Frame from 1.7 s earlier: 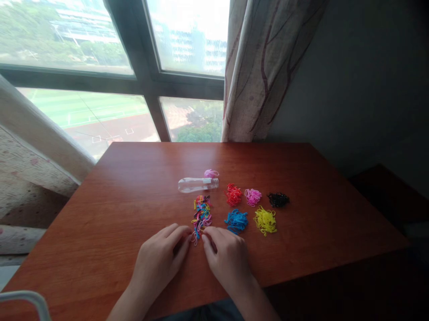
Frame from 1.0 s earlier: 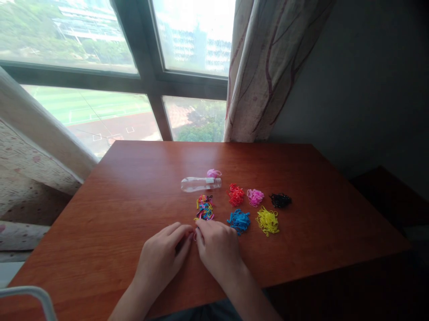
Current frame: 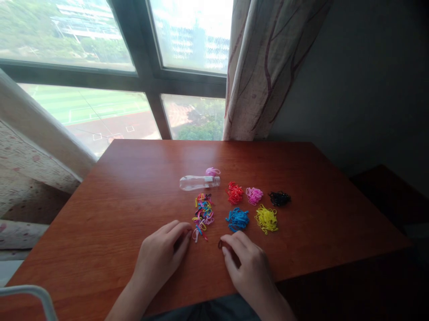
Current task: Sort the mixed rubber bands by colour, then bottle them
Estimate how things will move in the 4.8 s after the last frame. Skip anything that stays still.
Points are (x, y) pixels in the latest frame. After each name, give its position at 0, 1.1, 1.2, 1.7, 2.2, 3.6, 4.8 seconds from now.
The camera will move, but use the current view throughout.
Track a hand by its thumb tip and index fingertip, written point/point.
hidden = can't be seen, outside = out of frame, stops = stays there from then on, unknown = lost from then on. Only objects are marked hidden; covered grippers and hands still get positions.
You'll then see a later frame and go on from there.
black rubber band: (221, 244) (287, 198) (284, 197) hidden hidden hidden hidden
left hand: (188, 234)/(190, 234) (188, 233)/(190, 233) (188, 233)/(190, 232) (188, 233)/(190, 233) (188, 233)/(191, 227) (189, 229)/(196, 227) (192, 231)/(193, 232)
right hand: (228, 247)/(219, 243) (291, 196)/(290, 199) (289, 196)/(288, 198) (273, 211)/(270, 211) (217, 241)/(211, 246) (217, 239)/(211, 242) (216, 239)/(210, 239)

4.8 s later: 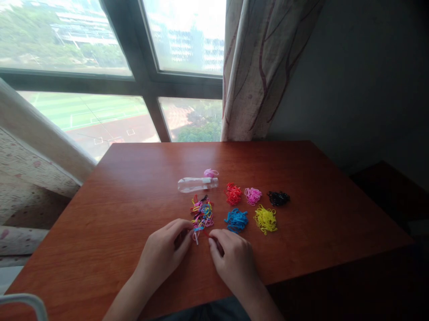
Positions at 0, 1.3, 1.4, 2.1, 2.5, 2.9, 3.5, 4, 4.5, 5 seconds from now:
blue rubber band: (197, 229) (219, 223) (231, 216) hidden hidden hidden hidden hidden hidden hidden
pink rubber band: hidden hidden hidden (197, 240) (197, 240) (195, 241) (247, 205) (257, 195) hidden hidden
left hand: (191, 233)/(192, 234) (209, 226)/(211, 227) (224, 219)/(224, 222) (200, 225)/(202, 226) (190, 237)/(193, 235) (189, 235)/(193, 235) (190, 235)/(193, 237) (189, 236)/(193, 235) (189, 235)/(195, 233) (202, 235)/(209, 236)
right hand: (215, 240)/(209, 241) (216, 240)/(211, 247) (218, 241)/(215, 250) (216, 241)/(209, 244) (209, 245)/(206, 249) (203, 245)/(199, 250) (253, 209)/(251, 211) (263, 194)/(262, 197) (235, 239)/(227, 240) (226, 248)/(218, 250)

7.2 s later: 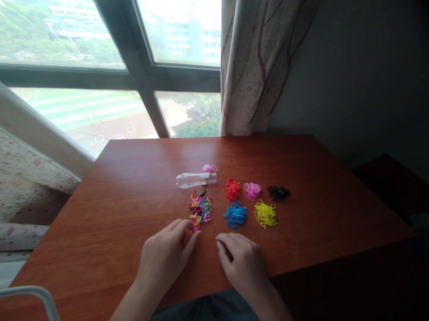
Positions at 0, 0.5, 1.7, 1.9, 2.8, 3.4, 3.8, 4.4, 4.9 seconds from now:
red rubber band: hidden (195, 230) (201, 233) (200, 231) (233, 184) hidden hidden hidden hidden
yellow rubber band: hidden hidden (205, 235) (204, 232) (209, 231) (210, 232) (221, 229) (272, 220) hidden
left hand: (194, 231)/(192, 232) (194, 230)/(193, 231) (194, 237)/(200, 237) (189, 235)/(192, 239) (228, 184)/(228, 186) (201, 206)/(202, 205) (183, 226)/(185, 224) (185, 227)/(187, 224) (185, 226)/(188, 223)
right hand: (223, 242)/(215, 245) (223, 243)/(215, 245) (209, 238)/(203, 228) (210, 234)/(204, 234) (218, 234)/(213, 236) (219, 234)/(213, 237) (232, 231)/(226, 232) (279, 221)/(277, 220) (248, 227)/(242, 227)

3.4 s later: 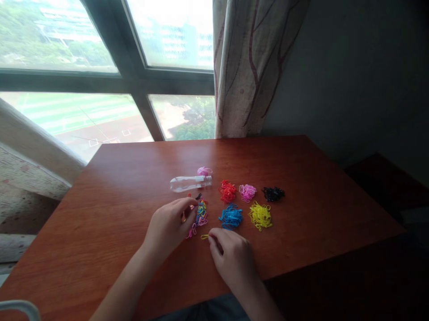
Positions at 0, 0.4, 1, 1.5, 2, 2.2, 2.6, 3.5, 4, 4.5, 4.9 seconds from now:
yellow rubber band: (205, 236) (217, 233) (267, 221) hidden hidden hidden hidden hidden hidden hidden hidden
pink rubber band: hidden hidden hidden hidden hidden hidden (186, 234) (184, 232) (191, 226) (232, 193) (250, 188)
left hand: (196, 209)/(197, 208) (178, 231)/(179, 229) (179, 232)/(182, 229) (180, 231)/(183, 227) (186, 239)/(186, 235) (187, 239)/(186, 238) (184, 242)/(183, 240) (176, 239)/(179, 238) (184, 230)/(186, 229) (227, 196)/(227, 200) (247, 190)/(248, 190)
right hand: (215, 238)/(209, 241) (227, 234)/(221, 236) (274, 222)/(273, 221) (243, 230)/(237, 230) (206, 244)/(199, 249) (207, 244)/(200, 250) (206, 245)/(200, 249) (206, 244)/(200, 248) (206, 245)/(200, 248) (206, 245)/(202, 252) (207, 246)/(204, 253)

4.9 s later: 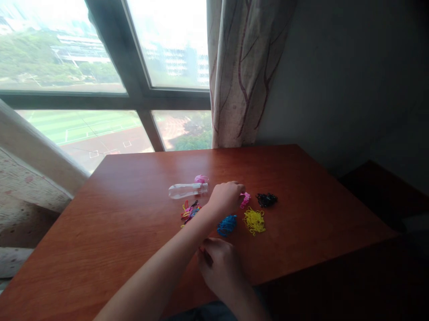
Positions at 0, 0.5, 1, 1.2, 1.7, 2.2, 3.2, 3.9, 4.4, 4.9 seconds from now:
black rubber band: hidden hidden (193, 227) (190, 228) (211, 219) (270, 196) hidden hidden hidden hidden
pink rubber band: hidden hidden hidden hidden hidden hidden (188, 237) (188, 238) (239, 196) (242, 194)
left hand: (241, 196)/(242, 196) (187, 217)/(190, 217) (177, 234)/(180, 233) (176, 236)/(180, 235) (178, 236)/(181, 236) (179, 235)/(181, 235) (185, 243)/(182, 242) (183, 242)/(183, 244) (232, 201)/(232, 202) (234, 191)/(233, 193)
right hand: (203, 251)/(200, 258) (204, 245)/(198, 248) (197, 235)/(192, 230) (195, 232)/(190, 231) (218, 223)/(213, 221) (274, 197)/(273, 195) (215, 241)/(208, 241) (214, 241)/(208, 246) (213, 241)/(208, 247) (213, 241)/(211, 250)

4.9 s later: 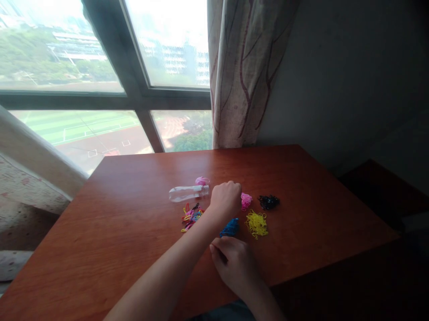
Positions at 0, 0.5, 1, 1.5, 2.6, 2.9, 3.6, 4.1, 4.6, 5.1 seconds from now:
left hand: (236, 194)/(235, 195) (238, 194)/(237, 197) (191, 215)/(193, 212) (184, 218)/(188, 211) (180, 238)/(185, 235) stops
right hand: (214, 246)/(212, 255) (214, 245)/(210, 252) (214, 247)/(207, 249) (209, 241)/(207, 221) (208, 243)/(203, 228) (207, 245)/(202, 233) (198, 237)/(193, 234) (200, 237)/(195, 238) stops

